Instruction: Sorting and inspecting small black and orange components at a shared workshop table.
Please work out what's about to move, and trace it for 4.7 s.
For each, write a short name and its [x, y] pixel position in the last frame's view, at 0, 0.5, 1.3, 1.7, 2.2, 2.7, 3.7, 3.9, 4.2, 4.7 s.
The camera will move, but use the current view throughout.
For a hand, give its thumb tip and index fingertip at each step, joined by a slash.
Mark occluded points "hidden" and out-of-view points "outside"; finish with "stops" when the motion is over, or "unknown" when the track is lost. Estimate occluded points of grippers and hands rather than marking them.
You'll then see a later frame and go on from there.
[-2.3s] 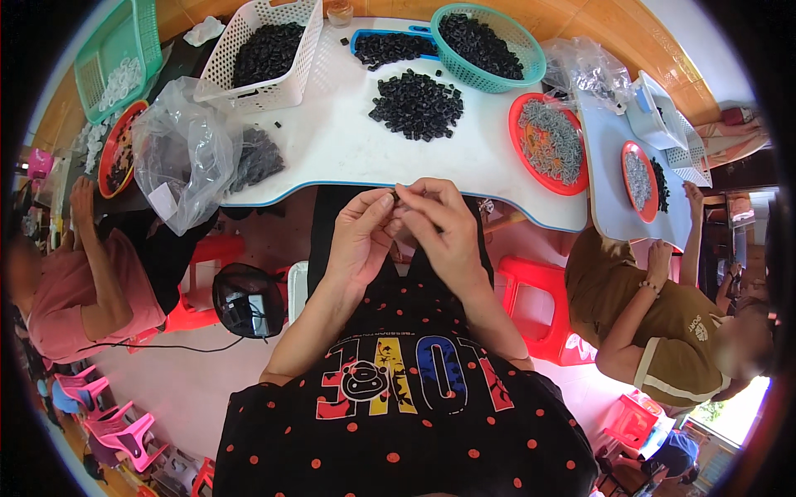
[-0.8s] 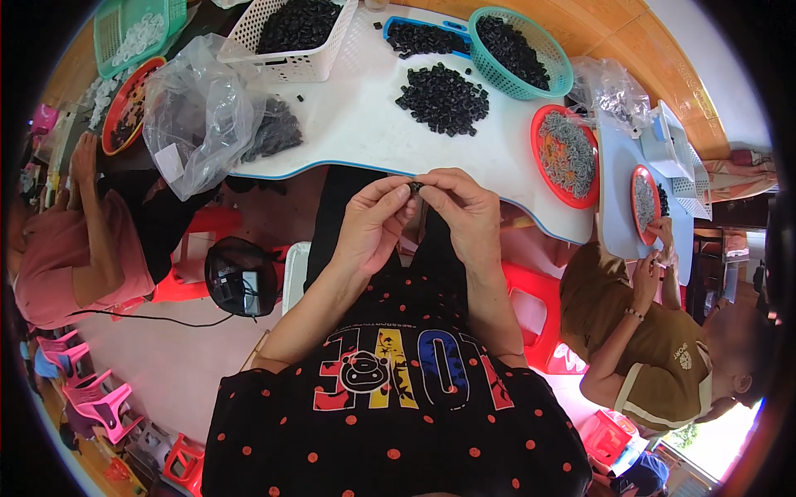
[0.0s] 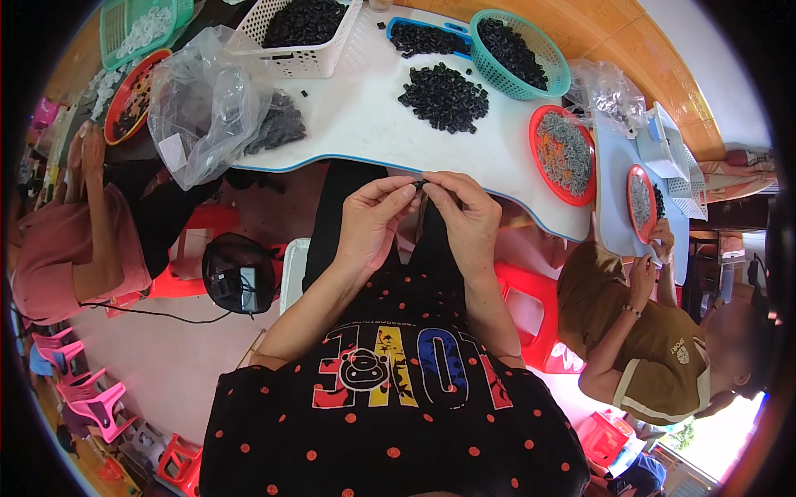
small black plastic piece: [418, 184] [418, 185] [421, 187] [423, 187] [419, 190] [416, 191] [412, 224] [416, 214] [423, 205] [419, 203]
left hand: [400, 203]/[405, 192] [402, 205]/[405, 192] [406, 205]/[410, 194] [407, 204]/[411, 193] [404, 205]/[410, 194] [400, 207]/[406, 195] [400, 232]/[410, 206] [406, 221]/[414, 199] [403, 217]/[411, 206] [400, 212]/[406, 205]
right hand: [424, 203]/[424, 186] [424, 205]/[423, 191] [424, 207]/[423, 196] [427, 206]/[424, 193] [422, 209]/[424, 198] [416, 213]/[418, 206] [405, 250]/[400, 223] [409, 238]/[405, 212] [424, 228]/[428, 212] [427, 227]/[432, 216]

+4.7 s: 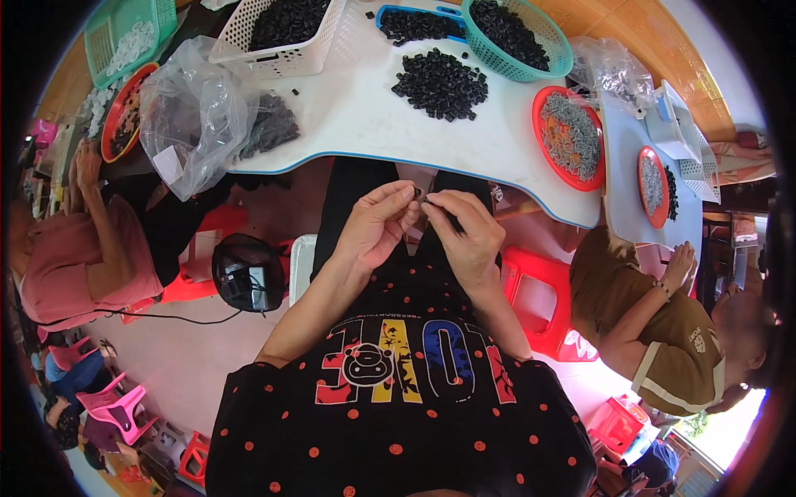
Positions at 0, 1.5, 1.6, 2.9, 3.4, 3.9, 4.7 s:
small black plastic piece: [417, 194] [417, 198] [420, 201] [413, 216] [394, 201] hidden hidden
left hand: [398, 204]/[405, 197] [399, 209]/[405, 200] [403, 210]/[410, 201] [401, 224]/[419, 204] [378, 208]/[387, 198] [343, 89]/[351, 78] [279, 356]/[273, 336]
right hand: [426, 218]/[430, 206] [418, 220]/[423, 205] [416, 225]/[421, 204] [404, 239]/[397, 216] [432, 227]/[430, 195] [433, 198]/[432, 177] [433, 228]/[430, 204]

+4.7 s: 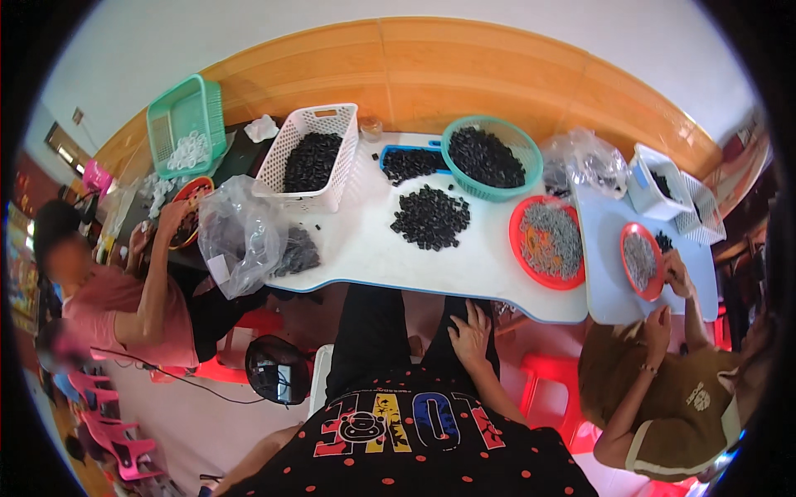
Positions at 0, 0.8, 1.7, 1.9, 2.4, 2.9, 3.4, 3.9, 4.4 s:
left hand: [300, 437]/[297, 422] [351, 392]/[360, 381] [363, 388]/[378, 380] [362, 391]/[379, 382] [377, 391]/[380, 386] [367, 393]/[369, 390] [364, 385]/[364, 379] [335, 392]/[337, 403] [355, 362]/[357, 366]
right hand: [422, 335]/[419, 317] [434, 319]/[434, 304] [445, 318]/[445, 306] [441, 320]/[441, 309] [434, 325]/[434, 315] [426, 339]/[424, 332] [423, 348]/[421, 343] [443, 395]/[440, 387] [440, 373]/[441, 366]

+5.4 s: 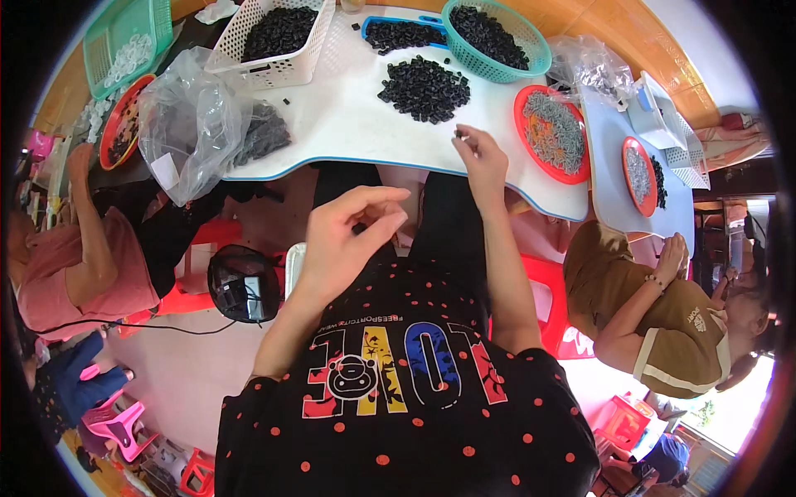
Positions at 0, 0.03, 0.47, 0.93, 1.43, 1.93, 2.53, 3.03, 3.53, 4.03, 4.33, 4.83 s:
small black plastic piece: [459, 133] [459, 139] [432, 216] [425, 221] [449, 241] [446, 238] [437, 236] [427, 229] [427, 228] [425, 229] [422, 232] [428, 195]
left hand: [395, 245]/[400, 219] [396, 231]/[399, 208] [416, 241]/[426, 223] [412, 239]/[415, 225] [434, 261]/[437, 250] [432, 258]/[434, 244] [426, 257]/[429, 245] [420, 253]/[423, 239] [419, 249]/[422, 238] [417, 250]/[420, 237] [415, 253]/[417, 241] [413, 220]/[420, 199]
right hand: [454, 156]/[458, 143] [452, 163]/[456, 148] [430, 229]/[423, 221] [443, 228]/[438, 220] [546, 164]/[543, 155] [551, 176]/[551, 171] [540, 155]/[541, 154] [541, 160]/[542, 156] [543, 158]/[544, 153] [541, 145]/[542, 140] [540, 134]/[539, 130] [527, 170]/[519, 160]

